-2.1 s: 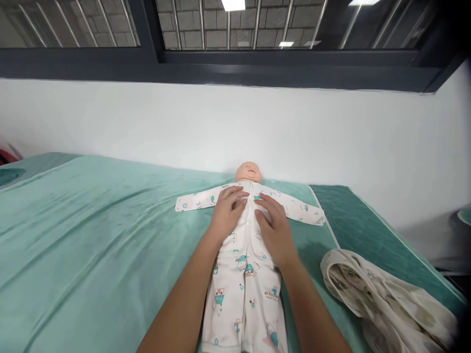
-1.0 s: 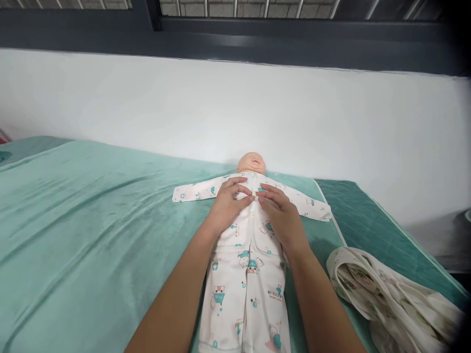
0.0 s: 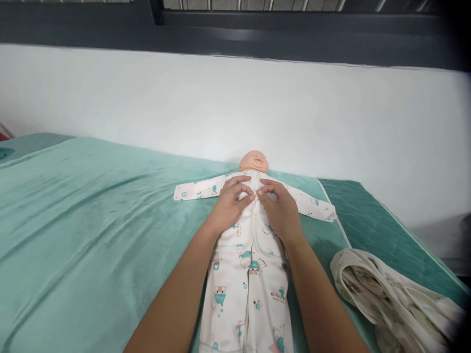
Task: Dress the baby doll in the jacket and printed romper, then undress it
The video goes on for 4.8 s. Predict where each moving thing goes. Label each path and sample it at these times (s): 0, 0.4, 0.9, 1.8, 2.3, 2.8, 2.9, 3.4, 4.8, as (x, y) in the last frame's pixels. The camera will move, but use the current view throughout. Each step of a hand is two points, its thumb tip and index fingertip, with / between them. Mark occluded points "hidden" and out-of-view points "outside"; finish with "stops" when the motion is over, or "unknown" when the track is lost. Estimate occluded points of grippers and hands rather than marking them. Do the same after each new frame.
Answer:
left hand: (254, 195)/(255, 198) (254, 194)/(257, 198) (253, 196)/(259, 193) (250, 196)/(267, 194) (252, 197)/(267, 198) (253, 207)/(255, 211) (253, 211)/(255, 215) (255, 214)/(256, 217) (256, 214)/(261, 213)
right hand: (261, 192)/(259, 195) (264, 191)/(263, 201) (265, 192)/(257, 191) (272, 191)/(265, 195) (271, 190)/(265, 195) (267, 207)/(265, 211) (265, 211)/(263, 213) (260, 216)/(259, 215) (262, 212)/(260, 216)

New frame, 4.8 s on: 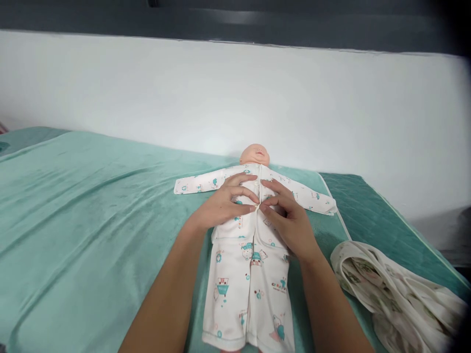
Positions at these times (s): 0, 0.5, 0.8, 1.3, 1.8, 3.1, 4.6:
baby doll: (255, 155) (255, 155) (255, 155) (255, 155) (255, 155) (255, 155) (265, 156)
white printed baby jacket: (258, 201) (257, 199) (258, 200) (291, 201) (283, 186) (299, 218) (220, 212)
left hand: (257, 207)/(262, 206) (260, 209)/(257, 207) (258, 200)/(253, 203) (210, 172)/(205, 172) (230, 179)/(226, 186) (208, 177)/(214, 171) (201, 182)/(212, 173)
right hand: (263, 205)/(261, 209) (257, 208)/(260, 209) (265, 203)/(265, 207) (306, 192)/(303, 194) (283, 193)/(284, 191) (301, 185)/(294, 183) (229, 174)/(229, 171)

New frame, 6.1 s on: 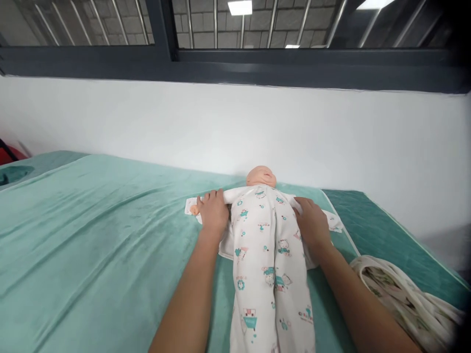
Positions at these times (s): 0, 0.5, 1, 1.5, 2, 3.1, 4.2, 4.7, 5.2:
baby doll: (261, 178) (263, 177) (259, 177) (256, 176) (248, 171) (257, 178) (261, 204) stops
white printed baby jacket: (227, 240) (303, 239) (302, 238) (298, 237) (293, 232) (307, 234) (329, 242) stops
printed romper pants: (270, 267) (270, 267) (270, 267) (270, 267) (270, 267) (270, 267) (266, 282) (265, 286) (266, 295)
left hand: (221, 202)/(223, 192) (285, 196)/(288, 197) (294, 209)/(297, 205) (300, 207)/(298, 203) (285, 197)/(290, 192) (292, 204)/(296, 196) (252, 205)/(257, 195) (257, 213)/(253, 219) (256, 216)/(251, 219)
right hand: (298, 210)/(295, 201) (302, 204)/(301, 200) (309, 203)/(304, 201) (309, 203)/(304, 204) (319, 207)/(311, 200) (332, 201)/(325, 192) (287, 210)/(277, 197) (285, 210)/(280, 215) (267, 226)/(273, 218)

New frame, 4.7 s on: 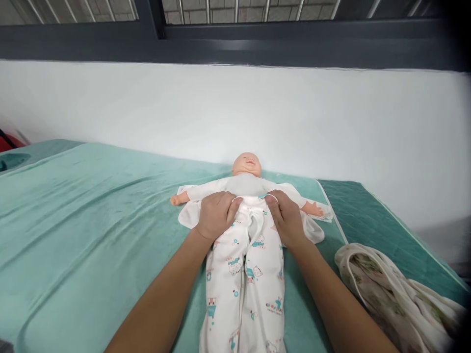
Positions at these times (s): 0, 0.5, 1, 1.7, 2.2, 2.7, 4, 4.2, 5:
printed romper pants: (244, 270) (243, 283) (241, 287) (241, 291) (242, 291) (243, 286) (244, 294) stops
left hand: (238, 199)/(236, 206) (238, 203)/(234, 206) (233, 202)/(225, 217) (230, 203)/(222, 219) (227, 211)/(224, 218) (226, 209)/(223, 218) (234, 229)/(245, 235) (235, 228)/(244, 230) (232, 222)/(233, 224)
right hand: (268, 197)/(264, 203) (250, 213)/(257, 205) (255, 213)/(262, 215) (265, 209)/(273, 224) (270, 221)/(269, 219) (278, 208)/(269, 203) (257, 228)/(256, 215) (257, 228)/(259, 220) (262, 230)/(264, 233)

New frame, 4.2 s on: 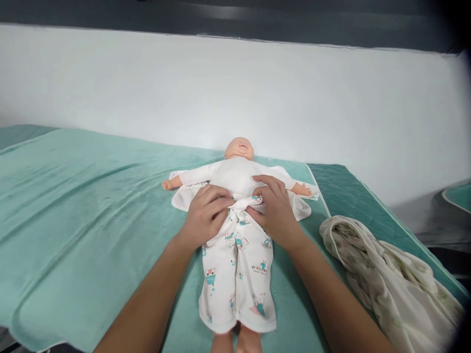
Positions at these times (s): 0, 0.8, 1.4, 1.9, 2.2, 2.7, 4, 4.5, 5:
baby doll: (238, 177) (238, 177) (238, 177) (238, 177) (238, 177) (238, 177) (234, 167) stops
printed romper pants: (237, 259) (238, 260) (238, 257) (239, 255) (239, 255) (241, 254) (238, 235) (234, 227) (233, 227)
left hand: (228, 205)/(237, 207) (225, 201)/(226, 202) (226, 200)/(224, 202) (223, 195)/(215, 205) (220, 199)/(213, 202) (213, 213)/(214, 201) (206, 201)/(214, 191) (203, 195)/(210, 184) (203, 197)/(209, 186)
right hand: (249, 206)/(251, 198) (254, 208)/(256, 210) (255, 201)/(263, 206) (260, 205)/(267, 206) (260, 207)/(266, 206) (261, 217)/(269, 205) (256, 209)/(257, 212) (250, 212)/(256, 203) (247, 209)/(250, 208)

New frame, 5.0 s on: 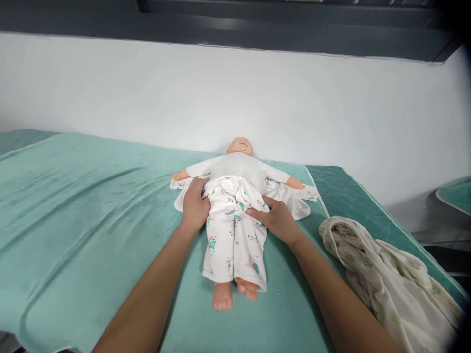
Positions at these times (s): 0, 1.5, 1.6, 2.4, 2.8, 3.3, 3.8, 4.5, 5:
baby doll: (238, 168) (234, 205) (234, 205) (234, 205) (234, 205) (234, 205) (236, 187) (134, 169) (134, 171)
printed romper pants: (235, 228) (242, 251) (242, 255) hidden hidden (176, 275) (163, 236) stops
left hand: (205, 200)/(212, 189) (233, 320)/(220, 246) (234, 314)/(225, 252) unknown
right hand: (249, 211)/(252, 210) (246, 322)/(259, 259) (246, 319)/(257, 275) unknown

